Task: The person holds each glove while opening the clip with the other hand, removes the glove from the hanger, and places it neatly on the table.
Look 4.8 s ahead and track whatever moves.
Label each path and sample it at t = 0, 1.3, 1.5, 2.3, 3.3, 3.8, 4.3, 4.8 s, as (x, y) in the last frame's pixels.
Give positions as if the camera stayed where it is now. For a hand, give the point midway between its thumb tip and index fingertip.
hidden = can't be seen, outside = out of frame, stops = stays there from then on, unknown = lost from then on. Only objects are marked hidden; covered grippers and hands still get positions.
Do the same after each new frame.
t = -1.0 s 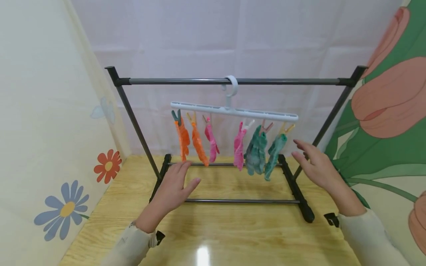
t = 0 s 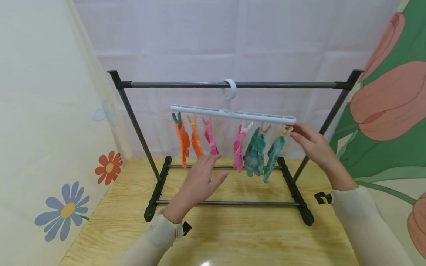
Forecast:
teal knit glove: (274, 157) (274, 157) (275, 168) (273, 173) (265, 179) (258, 182) (253, 183) (245, 185)
left hand: (229, 165) (283, 162) (283, 160) (278, 154) (271, 161) (265, 165) (260, 167) (252, 168)
right hand: (296, 126) (289, 143) (289, 144) (283, 140) (283, 137) (284, 137) stops

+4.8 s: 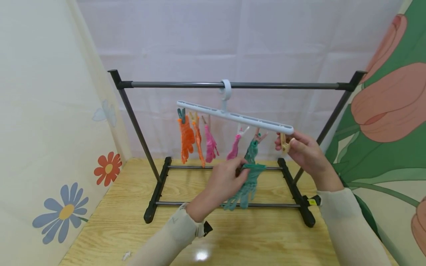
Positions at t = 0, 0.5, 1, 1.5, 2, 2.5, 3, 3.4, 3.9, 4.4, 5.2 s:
teal knit glove: (246, 186) (237, 187) (229, 187) (218, 189) (209, 191) (198, 191) (184, 191) (170, 193) (153, 196) (143, 198) (130, 201)
left hand: (254, 170) (241, 169) (232, 171) (221, 173) (212, 175) (200, 174) (184, 173) (172, 175) (154, 176) (143, 178) (130, 179)

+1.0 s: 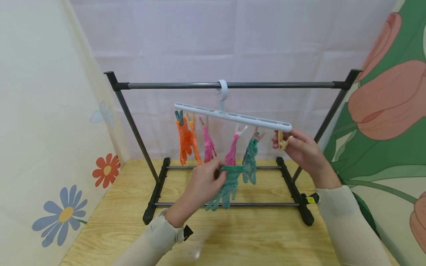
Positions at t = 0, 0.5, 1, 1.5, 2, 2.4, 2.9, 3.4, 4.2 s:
teal knit glove: (227, 187) (216, 189) (207, 191) (197, 191) (182, 191) (169, 193) (152, 197) (141, 199) (129, 202)
left hand: (230, 171) (219, 173) (210, 175) (198, 174) (182, 174) (170, 176) (152, 177) (141, 179) (128, 180)

